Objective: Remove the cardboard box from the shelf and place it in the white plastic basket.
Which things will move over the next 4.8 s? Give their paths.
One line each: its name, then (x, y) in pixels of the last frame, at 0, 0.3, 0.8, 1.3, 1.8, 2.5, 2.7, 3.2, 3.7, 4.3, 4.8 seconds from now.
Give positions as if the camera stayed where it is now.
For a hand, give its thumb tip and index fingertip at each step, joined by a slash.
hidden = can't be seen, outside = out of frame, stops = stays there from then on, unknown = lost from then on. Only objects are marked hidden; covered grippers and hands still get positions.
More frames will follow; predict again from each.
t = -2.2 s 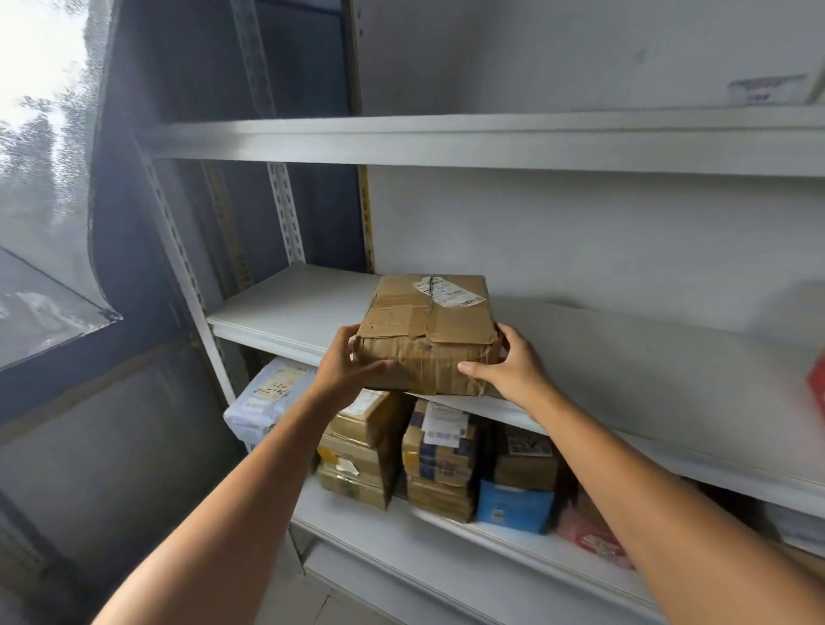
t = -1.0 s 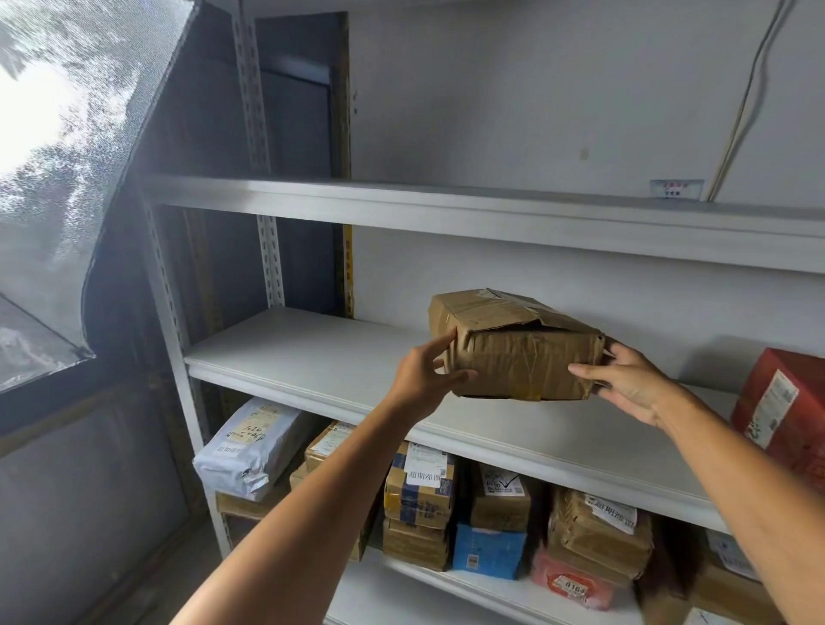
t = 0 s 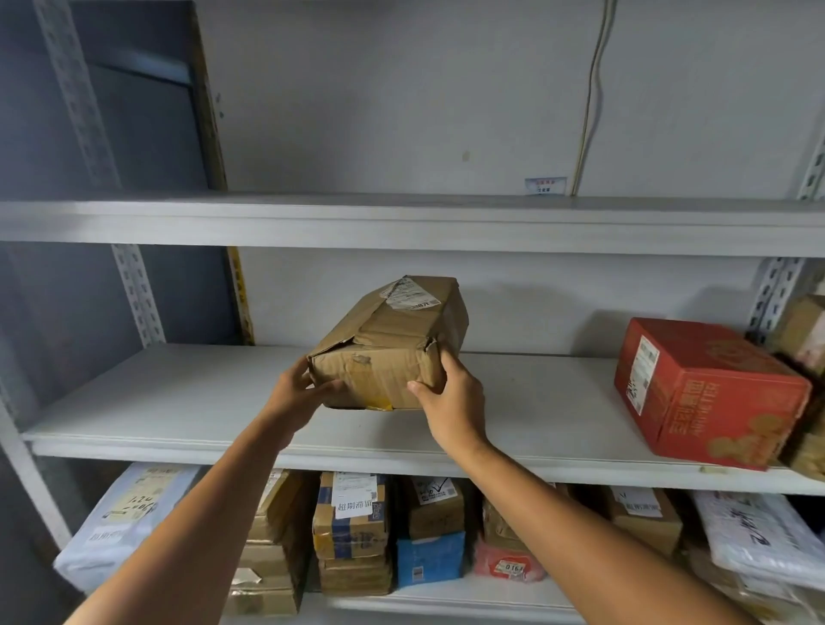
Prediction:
large crumpled brown cardboard box: (391, 343) (439, 354) (482, 384) (469, 373) stops
white bubble mailer: (761, 535) (761, 535) (761, 535) (761, 535) (761, 535) (761, 535) (773, 532) (757, 530) (796, 555) outside outside
left hand: (344, 386)/(337, 361) (400, 384)/(392, 357) (461, 409)/(440, 371) (470, 468)/(450, 440) (581, 552)/(561, 521) (748, 555)/(721, 533) (751, 539)/(722, 511) (748, 541)/(707, 499) (778, 574)/(718, 509) outside outside
right hand: (409, 378)/(428, 349) (472, 386)/(484, 363) (534, 422)/(542, 390) (595, 459)/(592, 431) (748, 584)/(738, 549) outside (819, 551)/(820, 537) (791, 553)/(795, 532) outside outside outside

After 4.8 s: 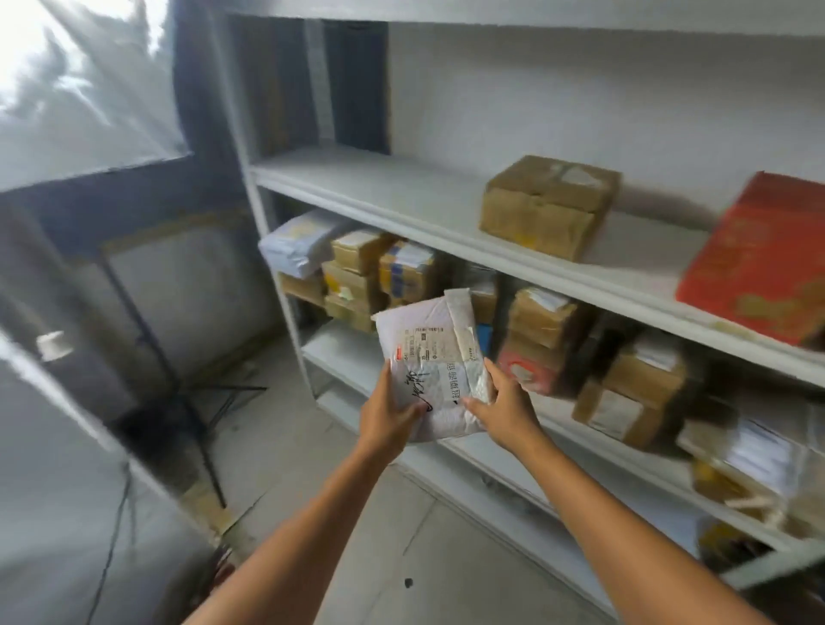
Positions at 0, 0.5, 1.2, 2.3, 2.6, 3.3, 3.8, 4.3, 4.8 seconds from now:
white bubble mailer: (434, 366) (266, 372) outside hidden hidden hidden hidden hidden hidden
left hand: (425, 407)/(397, 356) (278, 410)/(217, 381) outside unknown
right hand: (461, 401)/(479, 359) (309, 393)/(297, 357) outside/(211, 593) unknown

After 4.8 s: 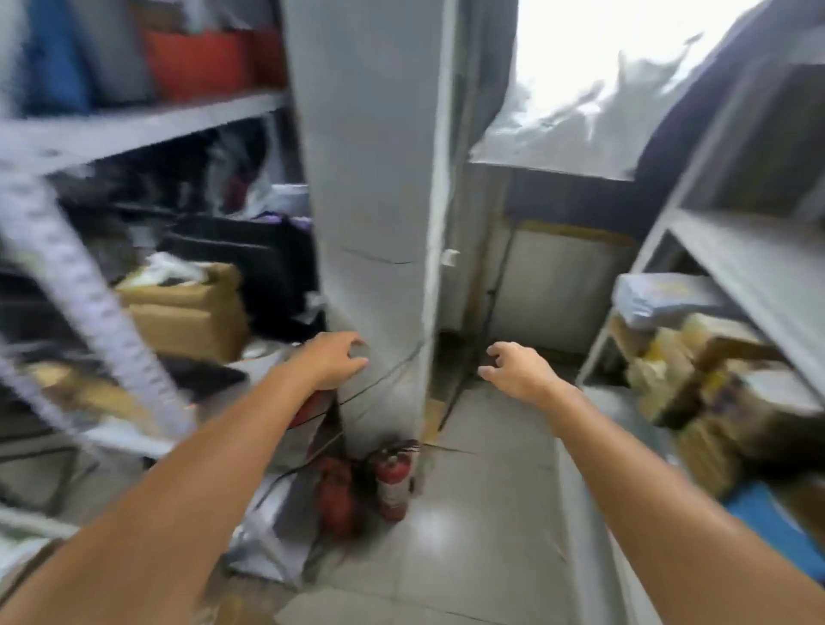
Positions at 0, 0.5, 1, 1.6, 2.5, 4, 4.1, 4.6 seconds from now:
cardboard box with white straps: hidden outside outside outside outside (578, 436) (547, 412) (407, 435)
left hand: (368, 361)/(362, 343) (617, 406)/(624, 392) outside outside outside (518, 425)/(535, 379) (493, 408)/(507, 362) (372, 486)/(352, 431)
right hand: (477, 369)/(486, 351) (728, 500)/(757, 502) outside unknown

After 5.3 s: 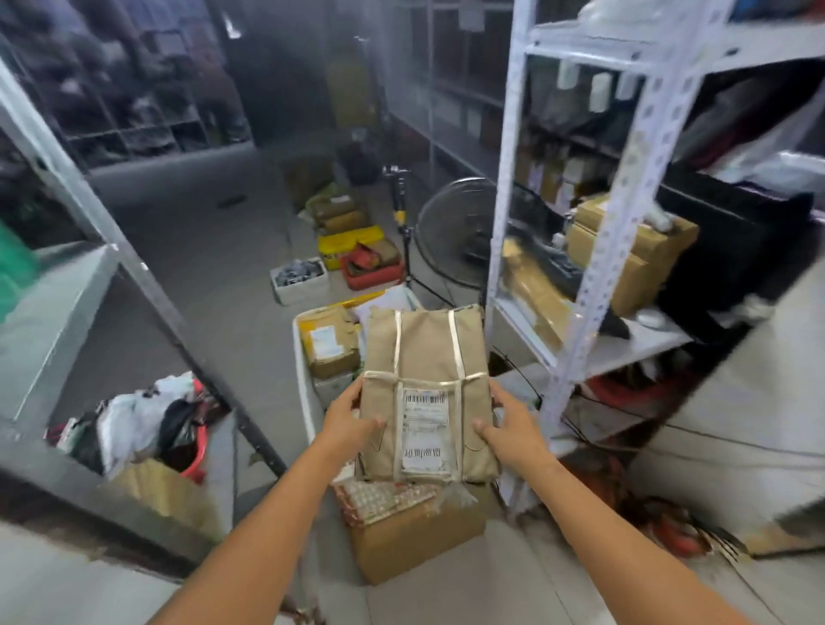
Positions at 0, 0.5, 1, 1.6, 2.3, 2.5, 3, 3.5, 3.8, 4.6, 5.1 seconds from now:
cardboard box with white straps: (427, 393) (365, 349) (329, 337) (334, 344) (326, 331) stops
left hand: (383, 422)/(381, 374) (333, 355)/(322, 327) (300, 338)/(288, 319) (304, 338)/(300, 325) (354, 288)/(356, 279) (393, 286)/(396, 277) (642, 352)/(647, 336) outside outside unknown
right hand: (475, 422)/(479, 378) (396, 338)/(391, 310) (351, 320)/(347, 302) (353, 326)/(350, 315) (421, 285)/(432, 280) (467, 288)/(475, 283) (810, 435)/(819, 420) outside unknown

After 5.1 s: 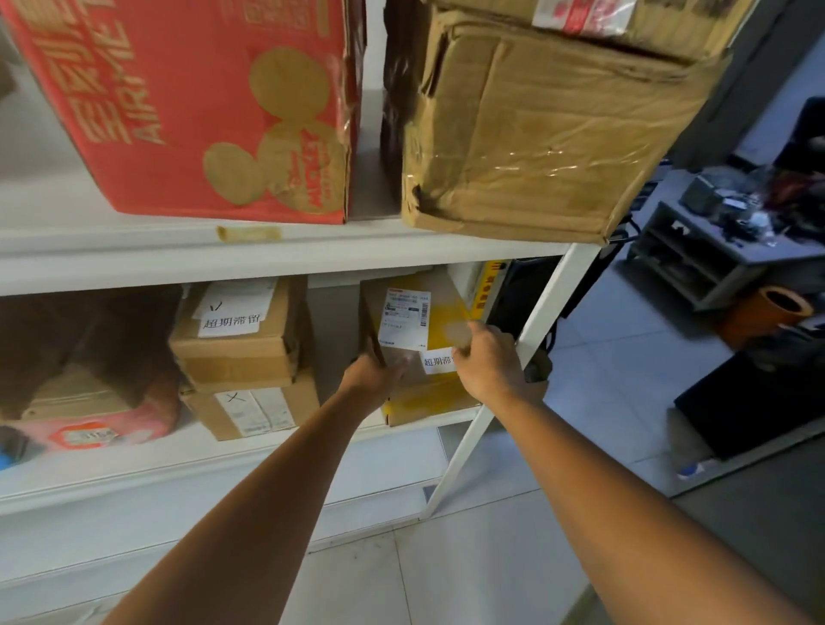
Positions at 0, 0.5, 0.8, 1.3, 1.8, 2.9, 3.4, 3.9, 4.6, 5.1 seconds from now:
cardboard box with yellow tape: (420, 345) (410, 364) (404, 388) (372, 556) outside hidden hidden hidden hidden hidden
left hand: (408, 353)/(384, 333) (384, 378)/(369, 352) (378, 415)/(360, 378) outside/(293, 571) unknown
right hand: (455, 346)/(468, 329) (431, 388)/(455, 362) (429, 415)/(451, 383) outside/(432, 535) outside unknown

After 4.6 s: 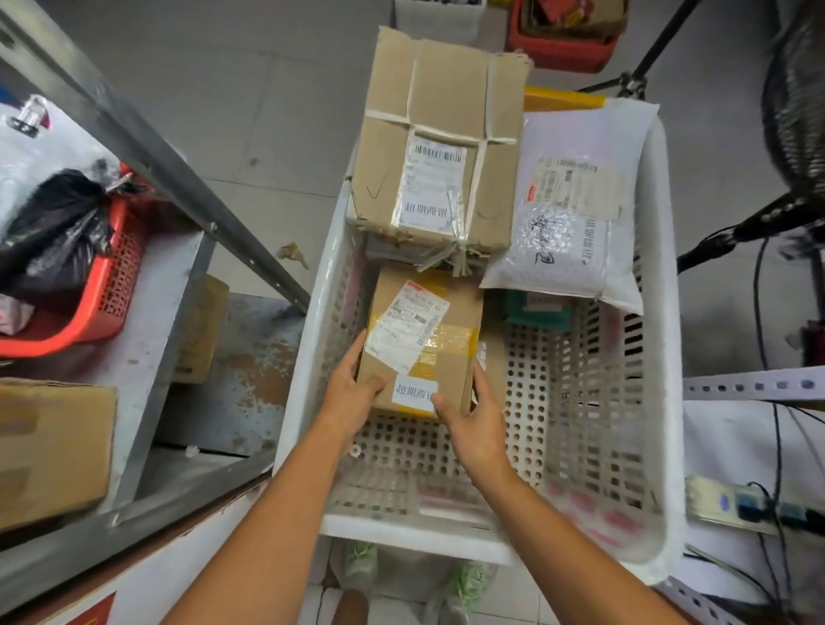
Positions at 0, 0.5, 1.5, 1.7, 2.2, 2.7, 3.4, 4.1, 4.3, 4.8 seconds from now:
cardboard box with yellow tape: (420, 343) (417, 342) (404, 385) (404, 385) hidden hidden hidden hidden hidden hidden
left hand: (382, 380)/(368, 331) (385, 385)/(359, 339) (540, 326)/(548, 256) unknown
right hand: (432, 390)/(459, 352) (429, 397)/(462, 345) outside unknown

